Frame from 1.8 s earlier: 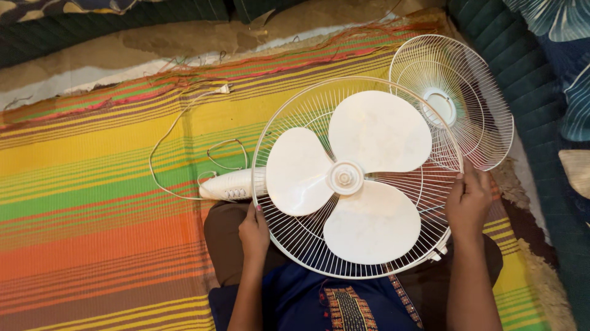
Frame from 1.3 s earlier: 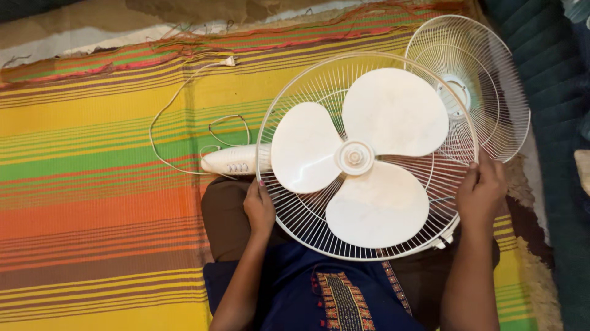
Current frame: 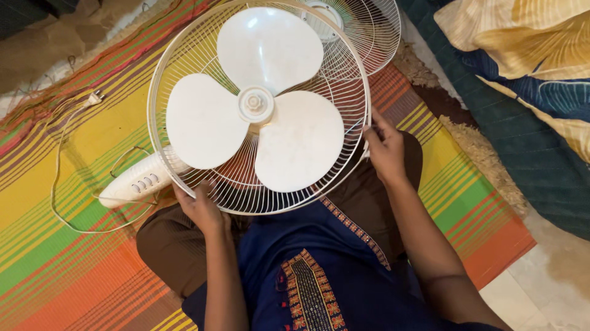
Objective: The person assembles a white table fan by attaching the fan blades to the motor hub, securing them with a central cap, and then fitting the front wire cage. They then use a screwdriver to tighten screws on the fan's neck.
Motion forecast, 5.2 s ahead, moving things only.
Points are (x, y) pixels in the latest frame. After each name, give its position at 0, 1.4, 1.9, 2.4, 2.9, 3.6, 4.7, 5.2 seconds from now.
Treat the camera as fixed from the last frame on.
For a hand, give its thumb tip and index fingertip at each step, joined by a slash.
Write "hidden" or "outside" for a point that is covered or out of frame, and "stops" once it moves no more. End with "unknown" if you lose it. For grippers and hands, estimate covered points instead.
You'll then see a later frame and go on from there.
white table fan: (255, 110) (243, 109) (243, 121) (254, 136) (252, 139) (257, 139) (258, 148) (262, 155)
left hand: (206, 184)/(180, 170) (234, 209)/(202, 195) (250, 217)/(215, 207) (256, 229)/(222, 218) (187, 200)/(180, 192) (166, 175)/(179, 169) (152, 119)/(173, 127) (158, 128)/(176, 136)
right hand: (365, 129)/(369, 107) (356, 75)/(355, 56) (342, 69)/(344, 44) (316, 34)/(312, 23) (319, 41)/(316, 33) (325, 50)/(321, 43) (328, 60)/(324, 48) (272, 30)/(277, 31)

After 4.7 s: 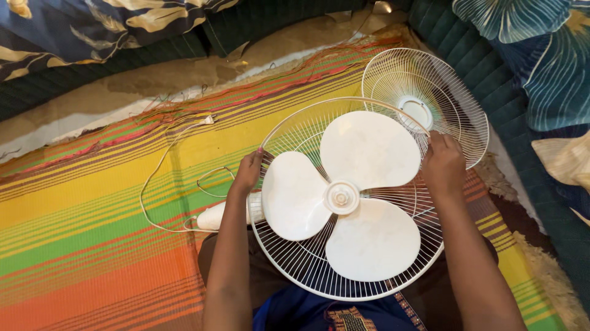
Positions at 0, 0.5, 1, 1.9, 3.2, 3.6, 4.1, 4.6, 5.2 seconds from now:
white table fan: (340, 199) (343, 206) (341, 209) (340, 211) (344, 212) (344, 208) (343, 209) (340, 189) (327, 147)
left hand: (260, 148)/(271, 159) (262, 157)/(270, 166) (266, 152)/(265, 161) (282, 136)/(287, 142) (266, 157)/(272, 158) (255, 192)/(262, 188) (259, 208)/(266, 204) (267, 201)/(267, 194) (259, 173)/(256, 167)
right hand: (431, 144)/(430, 134) (390, 110)/(393, 111) (350, 108)/(358, 110) (348, 110)/(356, 114) (395, 124)/(390, 119) (439, 158)/(437, 153) (443, 187)/(442, 176) (440, 200)/(433, 193) (423, 135)/(421, 124)

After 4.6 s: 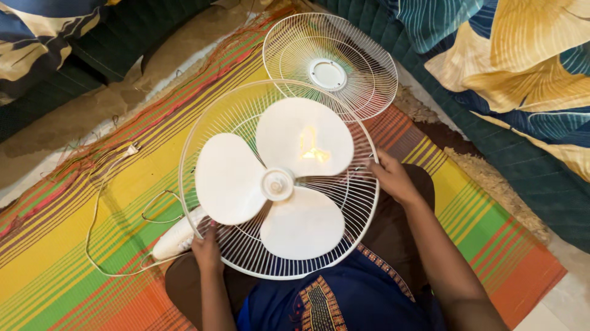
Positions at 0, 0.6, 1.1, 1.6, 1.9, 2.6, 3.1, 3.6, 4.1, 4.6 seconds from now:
white table fan: (277, 186) (251, 149) (234, 145) (233, 145) (236, 147) (240, 150) (243, 148) (243, 156) (243, 158) (233, 163)
white front wire cage: (328, 70) (328, 70) (332, 75) (349, 113) (389, 143) (491, 101) (353, 62) (260, 129) (260, 149) (254, 156)
left hand: (213, 224)/(212, 216) (196, 199)/(192, 194) (205, 214)/(184, 205) (214, 221)/(201, 210) (220, 223)/(209, 212) (237, 228)/(221, 218) (250, 227)/(232, 220) (260, 241)/(237, 231) (186, 218)/(163, 215) (175, 192)/(158, 182)
right hand: (367, 162)/(360, 157) (333, 105)/(329, 95) (346, 136)/(351, 132) (376, 159)/(377, 158) (414, 187)/(414, 182) outside/(588, 216) (523, 142)/(503, 145) (368, 137)/(362, 147) (355, 148)/(355, 140) (326, 162)/(342, 137)

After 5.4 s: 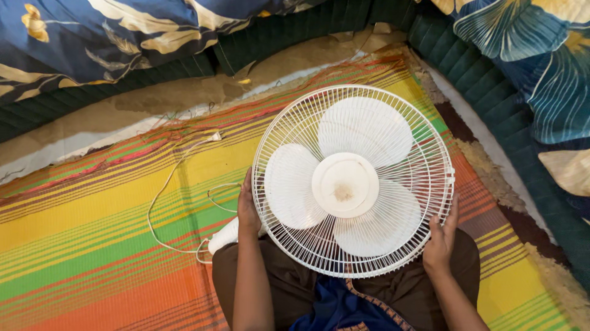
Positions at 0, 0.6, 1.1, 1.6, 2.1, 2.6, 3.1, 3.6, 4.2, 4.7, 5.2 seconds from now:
left hand: (245, 185)/(253, 167) (259, 189)/(254, 172) (261, 190)/(252, 172) (263, 188)/(253, 171) (283, 194)/(253, 164) (284, 193)/(255, 166) (275, 190)/(256, 165) (277, 191)/(257, 166) (277, 190)/(259, 171) (275, 194)/(255, 172) (276, 212)/(254, 176)
right hand: (434, 216)/(454, 195) (435, 222)/(453, 198) (429, 225)/(454, 202) (431, 225)/(454, 203) (422, 226)/(448, 208) (429, 218)/(458, 190) (426, 225)/(457, 194) (426, 210)/(461, 185) (429, 200)/(441, 187) (439, 206)/(445, 195) (434, 211)/(428, 203)

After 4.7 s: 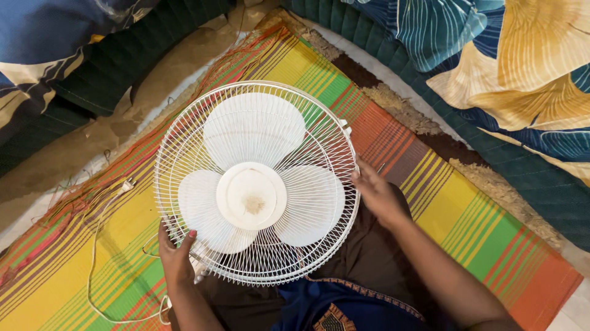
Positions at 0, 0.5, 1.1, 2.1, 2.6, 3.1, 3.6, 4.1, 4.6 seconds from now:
white table fan: (251, 193) (251, 194) (248, 192) (254, 179) (255, 178) (258, 176) (259, 175) (262, 190) (274, 198)
white front wire cage: (254, 190) (254, 192) (249, 189) (239, 175) (242, 171) (246, 170) (248, 169) (258, 185) (276, 195)
left hand: (195, 231)/(167, 217) (205, 247)/(169, 221) (200, 237)/(163, 232) (322, 238)/(300, 195) (319, 244)/(301, 197) (314, 248)/(302, 200) (322, 248)/(310, 203) (336, 255)/(329, 222) (346, 263)/(349, 238)
right hand: (350, 176)/(356, 158) (350, 181)/(345, 172) (342, 181)/(342, 173) (339, 170)/(334, 166) (344, 175)/(339, 171) (341, 190)/(339, 180) (346, 190)/(343, 180) (370, 184)/(372, 176) (337, 171)/(367, 122)

